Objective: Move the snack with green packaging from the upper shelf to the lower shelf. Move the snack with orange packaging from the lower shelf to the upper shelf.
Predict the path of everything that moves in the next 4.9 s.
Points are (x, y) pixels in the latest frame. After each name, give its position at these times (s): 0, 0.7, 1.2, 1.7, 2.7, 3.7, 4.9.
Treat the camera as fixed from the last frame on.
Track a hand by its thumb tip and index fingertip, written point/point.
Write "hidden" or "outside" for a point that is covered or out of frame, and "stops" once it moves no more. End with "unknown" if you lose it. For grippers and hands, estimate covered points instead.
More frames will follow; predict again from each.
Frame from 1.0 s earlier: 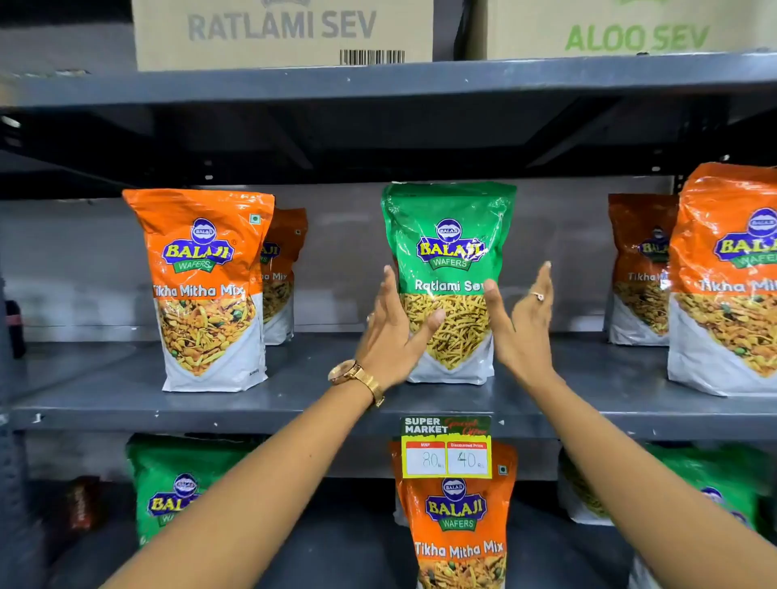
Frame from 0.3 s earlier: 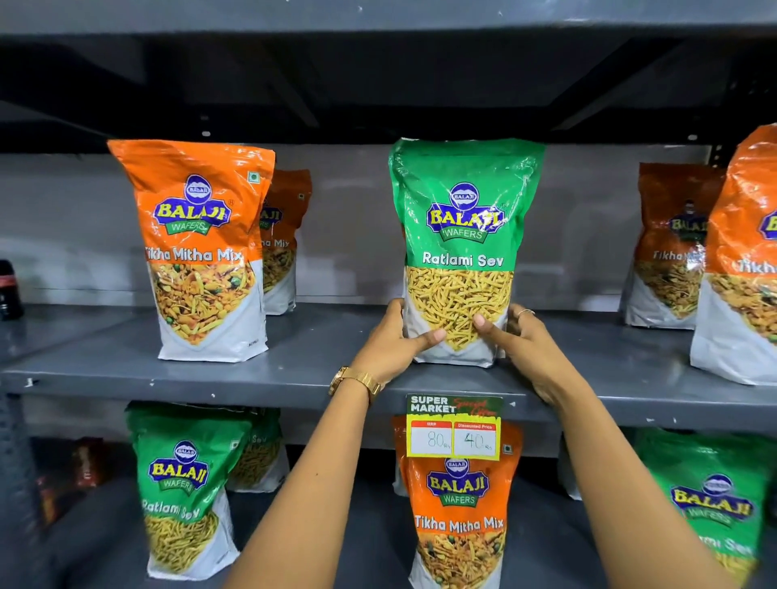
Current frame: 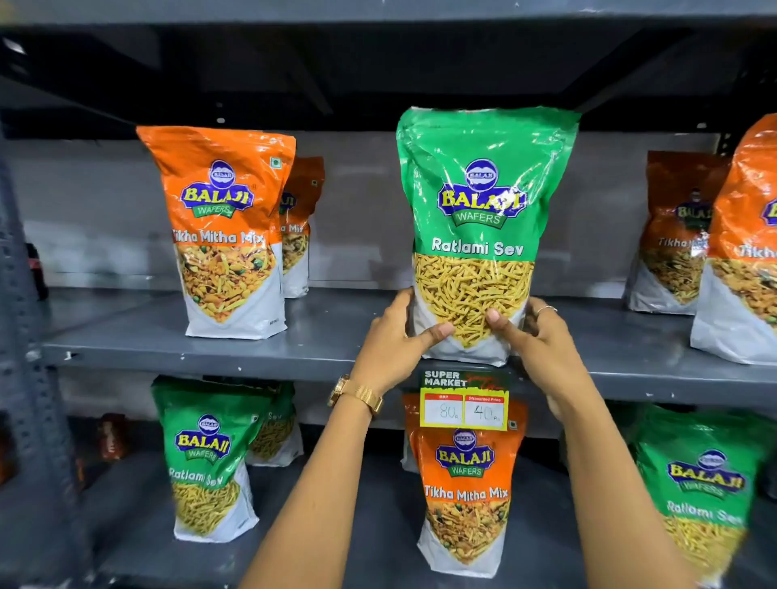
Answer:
green Balaji Ratlami Sev snack bag: (477, 236) (398, 382) (359, 480) (360, 448) (366, 458) stops
orange Balaji Tikha Mitha Mix snack bag: (465, 481) (465, 481) (465, 481) (465, 481) (473, 500) outside (475, 238)
left hand: (460, 324)/(431, 291) (352, 524)/(325, 454) (335, 577)/(318, 529) (347, 530)/(327, 494) (472, 565)/(438, 513) (679, 492)/(589, 395) (472, 310)/(440, 288)
right hand: (487, 315)/(491, 303) (391, 520)/(415, 477) (356, 570)/(392, 540) (369, 521)/(393, 493) (479, 560)/(501, 534) (704, 496)/(720, 435) (482, 289)/(497, 276)

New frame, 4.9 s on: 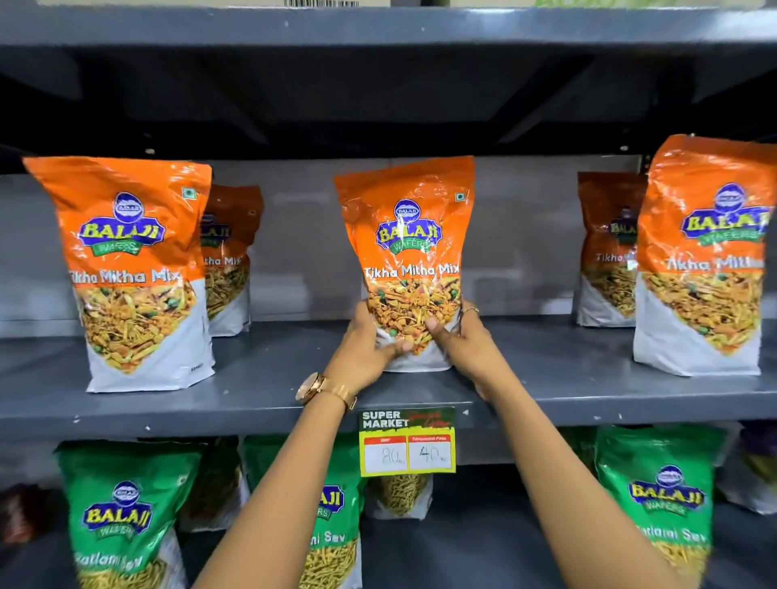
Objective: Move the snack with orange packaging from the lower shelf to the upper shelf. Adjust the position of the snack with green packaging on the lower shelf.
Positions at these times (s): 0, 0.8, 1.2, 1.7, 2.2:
green Balaji Ratlami Sev snack bag: (318, 516) (318, 516) (318, 516) (323, 495) (419, 506)
orange Balaji Tikha Mitha Mix snack bag: (409, 264) (405, 353) stops
left hand: (415, 339)/(382, 317) (365, 349)/(346, 325) (307, 543)/(295, 518) outside/(283, 568) outside/(376, 587)
right hand: (423, 316)/(440, 301) (429, 362)/(451, 332) (354, 550)/(363, 530) (325, 577)/(356, 569) outside/(447, 580)

